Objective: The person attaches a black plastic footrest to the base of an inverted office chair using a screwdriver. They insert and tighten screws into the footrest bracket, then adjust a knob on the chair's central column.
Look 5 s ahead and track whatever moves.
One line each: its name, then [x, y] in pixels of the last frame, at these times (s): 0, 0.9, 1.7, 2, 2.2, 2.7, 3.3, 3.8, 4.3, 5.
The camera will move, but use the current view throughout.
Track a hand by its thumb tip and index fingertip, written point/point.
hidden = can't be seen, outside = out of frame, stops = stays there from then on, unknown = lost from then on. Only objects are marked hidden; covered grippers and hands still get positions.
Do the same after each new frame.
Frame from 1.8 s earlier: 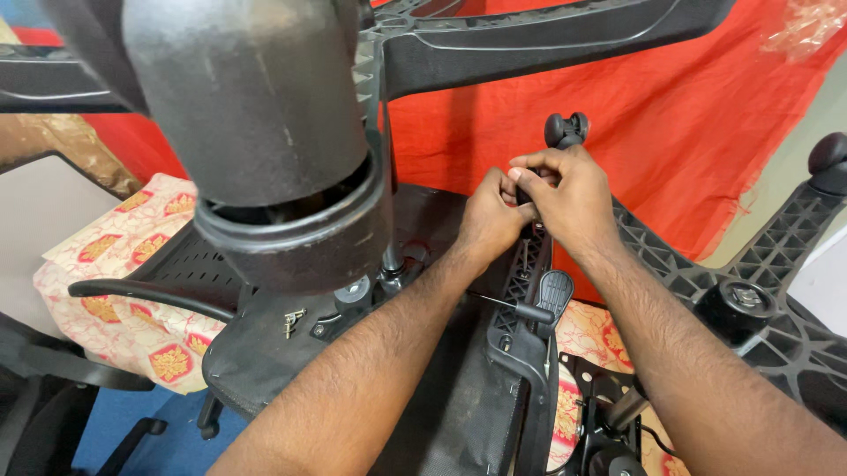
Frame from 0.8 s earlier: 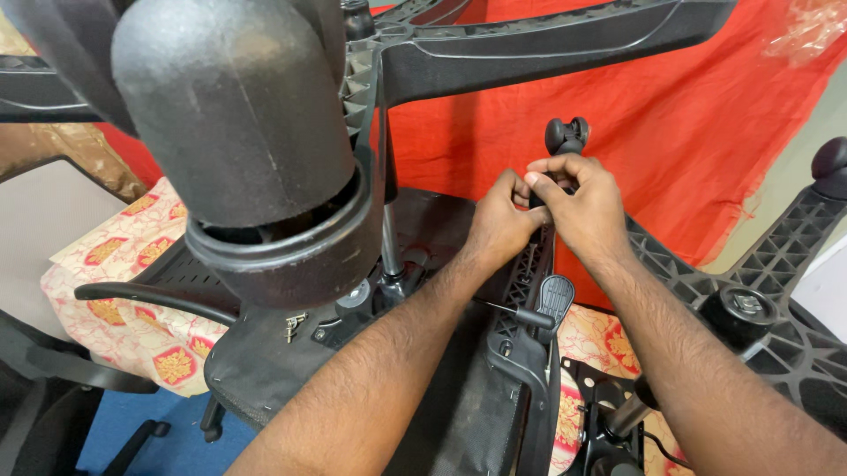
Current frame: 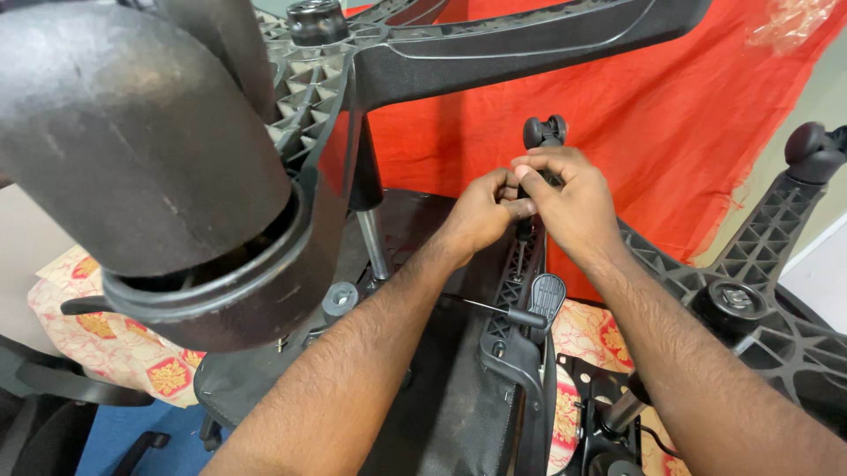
left hand: [532, 208]/[525, 197] [538, 208]/[532, 205] [540, 208]/[533, 174] [540, 205]/[533, 172] [536, 212]/[519, 185] [544, 205]/[509, 200] [537, 206]/[535, 199] [543, 213]/[515, 200] [538, 208]/[536, 207] [526, 218]/[499, 208]
right hand: [521, 170]/[521, 159] [535, 177]/[518, 170] [518, 183]/[516, 173] [526, 183]/[514, 178] [533, 184]/[510, 176] [514, 174]/[518, 166] [532, 172]/[518, 169] [519, 180]/[523, 170] [532, 175]/[525, 168] [501, 182]/[509, 171]

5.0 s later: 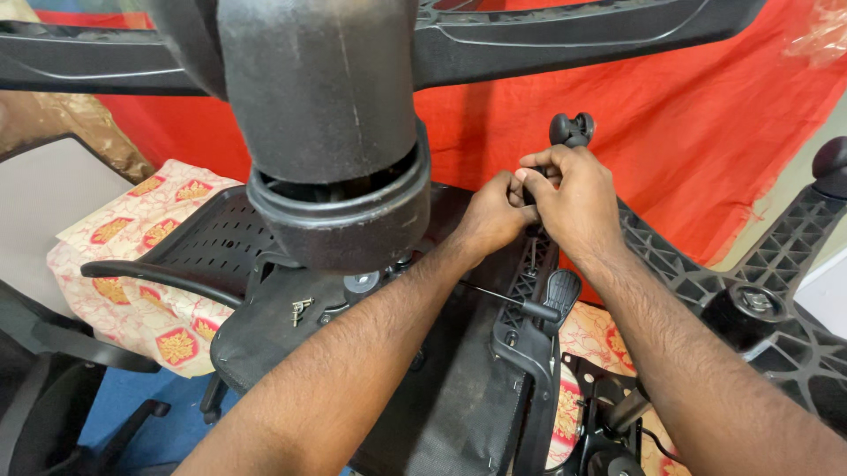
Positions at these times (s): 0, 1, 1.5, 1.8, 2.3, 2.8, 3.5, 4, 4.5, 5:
left hand: [544, 214]/[517, 203] [551, 208]/[529, 191] [550, 197]/[558, 185] [548, 202]/[551, 191] [561, 206]/[543, 189] [558, 200]/[556, 186] [539, 194]/[548, 182] [551, 196]/[522, 188] [547, 198]/[550, 194] [555, 200]/[536, 185]
right hand: [524, 175]/[532, 165] [538, 177]/[543, 162] [556, 173]/[543, 166] [558, 168]/[539, 159] [547, 169]/[545, 158] [563, 163]/[540, 159] [547, 170]/[537, 160] [527, 168]/[531, 157] [551, 165]/[544, 157] [534, 165]/[540, 163]

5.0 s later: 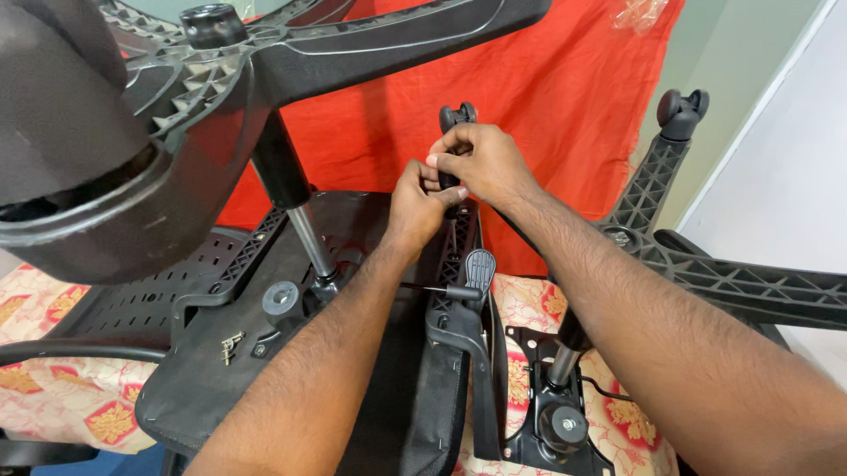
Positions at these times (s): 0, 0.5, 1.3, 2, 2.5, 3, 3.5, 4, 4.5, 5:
left hand: [465, 189]/[445, 179] [464, 184]/[463, 182] [468, 191]/[439, 188] [476, 186]/[443, 184] [466, 196]/[464, 193] [474, 199]/[446, 175] [466, 199]/[460, 186] [469, 196]/[452, 178] [467, 202]/[446, 186] [467, 196]/[470, 184]
right hand: [435, 161]/[441, 157] [448, 156]/[436, 149] [442, 159]/[442, 148] [439, 162]/[437, 160] [456, 161]/[441, 156] [434, 163]/[433, 150] [452, 151]/[437, 148] [427, 163]/[427, 150] [435, 156]/[428, 156] [438, 164]/[431, 159]

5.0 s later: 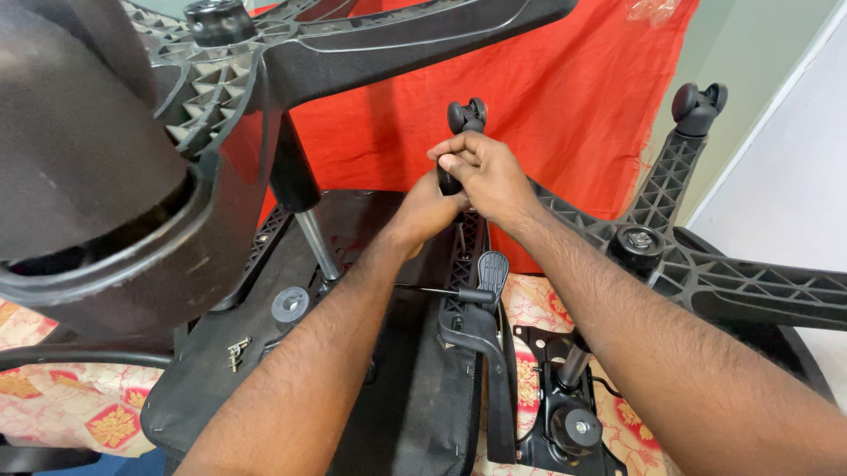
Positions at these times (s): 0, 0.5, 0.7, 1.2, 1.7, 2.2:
left hand: [474, 194]/[477, 181] [473, 202]/[454, 193] [472, 196]/[448, 187] [461, 192]/[471, 179] [486, 196]/[453, 187] [472, 197]/[465, 186]
right hand: [445, 161]/[437, 156] [442, 154]/[438, 162] [436, 164]/[435, 154] [459, 157]/[445, 152] [452, 156]/[454, 139] [454, 147]/[439, 144]

